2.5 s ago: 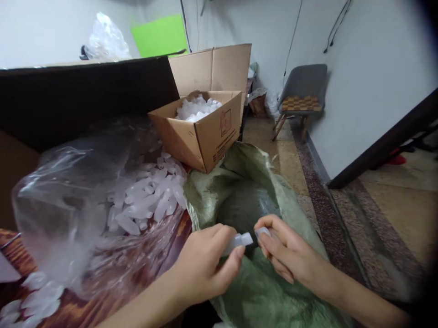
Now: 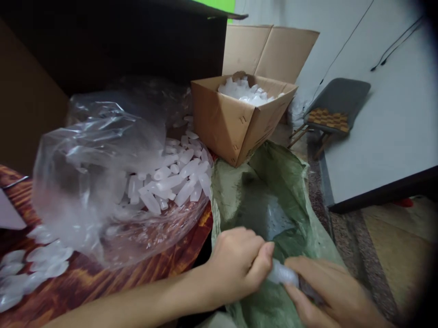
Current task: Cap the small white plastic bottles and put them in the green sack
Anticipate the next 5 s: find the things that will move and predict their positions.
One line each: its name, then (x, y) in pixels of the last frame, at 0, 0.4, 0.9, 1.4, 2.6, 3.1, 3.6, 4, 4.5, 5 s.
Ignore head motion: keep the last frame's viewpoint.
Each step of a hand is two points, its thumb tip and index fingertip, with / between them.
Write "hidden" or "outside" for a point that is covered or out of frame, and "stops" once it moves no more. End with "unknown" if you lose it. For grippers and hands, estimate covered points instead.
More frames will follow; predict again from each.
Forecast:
small white plastic bottle: hidden hidden hidden hidden (272, 265) (271, 284) (271, 251) hidden hidden hidden
small clear plastic cap: hidden hidden hidden (266, 244) (289, 272) (295, 296) (292, 262) hidden hidden hidden
handful of clear plastic caps: hidden (334, 293) (316, 289) hidden (349, 294) (322, 298) (308, 300) (300, 301) (299, 304) (301, 299)
left hand: (271, 246)/(258, 262) (199, 187)/(189, 193) (194, 187)/(191, 191) (191, 192)/(190, 191) (268, 243)/(248, 266) (270, 246)/(236, 267) (254, 221)/(239, 229) (182, 186)/(175, 182) (186, 194)/(180, 184) (186, 185)/(180, 181)
right hand: (292, 277)/(289, 280) (292, 243)/(288, 254) (277, 244)/(272, 244) (261, 243)/(257, 241) (318, 303)/(287, 249) outside/(283, 263) (283, 263)/(282, 249) (273, 254)/(270, 256) (274, 250)/(268, 276) (275, 253)/(266, 263)

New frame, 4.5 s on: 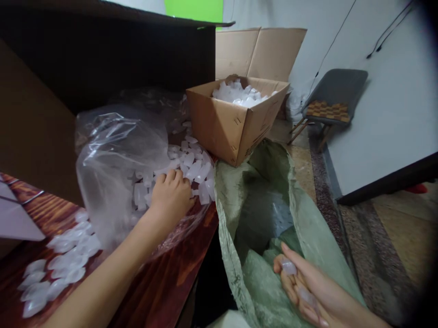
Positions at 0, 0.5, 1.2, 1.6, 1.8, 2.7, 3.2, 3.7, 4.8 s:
small white plastic bottle: hidden hidden (250, 245) (255, 260) (256, 263) (258, 267) (278, 265) hidden (272, 284)
small clear plastic cap: (289, 267) (283, 264) (282, 245) (286, 268) (285, 271) (283, 266) hidden hidden hidden
handful of clear plastic caps: (307, 296) (308, 290) (316, 262) hidden hidden hidden (323, 281) (294, 245) hidden
left hand: (190, 197)/(183, 188) (188, 189)/(183, 185) (247, 259)/(260, 251) (258, 287)/(258, 280) (255, 288)/(257, 281) (257, 285)/(256, 280) (270, 245)/(276, 228) (274, 237)/(251, 247) (278, 249)/(253, 276)
right hand: (279, 246)/(274, 271) (279, 248)/(272, 259) (279, 252)/(278, 241) (282, 280)/(280, 267) (291, 288)/(286, 268) (275, 267)/(286, 280) (292, 236)/(297, 262) (284, 246)/(282, 244) (297, 279)/(290, 290)

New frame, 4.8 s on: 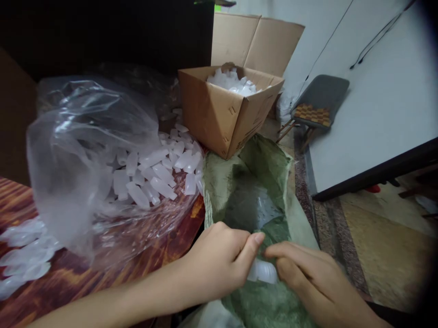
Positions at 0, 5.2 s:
left hand: (263, 237)/(238, 263) (160, 204)/(142, 200)

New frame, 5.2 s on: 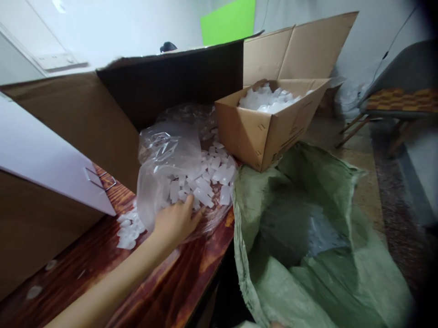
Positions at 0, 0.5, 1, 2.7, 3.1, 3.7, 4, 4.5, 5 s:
small white plastic bottle: hidden hidden (286, 272) (288, 304) (293, 284) hidden hidden hidden hidden
small white plastic bottle: hidden hidden hidden hidden hidden hidden hidden (226, 195) (271, 271)
small clear plastic cap: hidden hidden (337, 286) (307, 311) (314, 288) hidden hidden hidden hidden
handful of clear plastic caps: hidden hidden hidden hidden hidden (323, 282) (321, 292) (312, 261) (299, 281)
left hand: (201, 210)/(188, 206) (190, 203)/(185, 197) (269, 282)/(284, 256) outside/(276, 316) (294, 292)/(280, 270) (201, 198)/(209, 191) (203, 196)/(209, 189) (217, 200)/(221, 195) (269, 289)/(279, 276)

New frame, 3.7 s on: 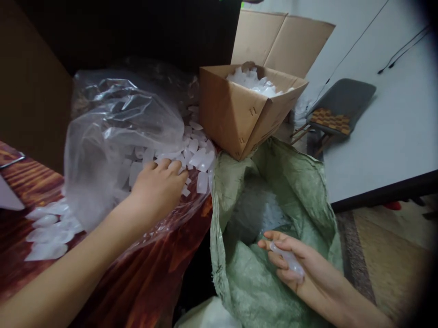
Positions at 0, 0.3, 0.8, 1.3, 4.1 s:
small white plastic bottle: hidden hidden (207, 183) (250, 259) (255, 288)
handful of clear plastic caps: (290, 261) (288, 270) (287, 246) (283, 269) hidden
left hand: (174, 185)/(183, 177) (177, 183)/(183, 175) (195, 188)/(201, 183) (249, 278)/(257, 263) (253, 275)/(254, 258)
right hand: (273, 239)/(269, 237) (269, 235)/(259, 242) (269, 240)/(267, 233) (276, 281)/(268, 259) unknown

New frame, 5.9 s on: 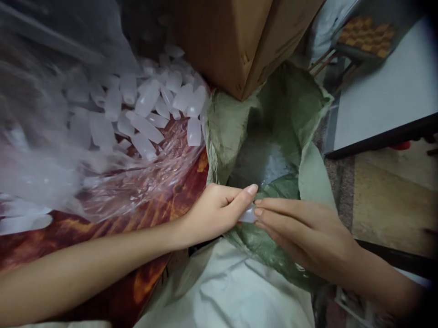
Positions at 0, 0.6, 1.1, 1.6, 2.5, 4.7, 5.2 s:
small clear plastic cap: hidden hidden hidden hidden (263, 205) hidden (296, 213)
left hand: (258, 189)/(234, 219) (256, 194)/(230, 224) (254, 190)/(230, 219) (262, 213)/(246, 208) (187, 137)/(176, 130) (252, 225)/(221, 237) (244, 221)/(243, 204)
right hand: (268, 224)/(256, 218) (277, 252)/(266, 213) (258, 228)/(258, 223) (266, 210)/(271, 210) (262, 205)/(252, 198) unknown

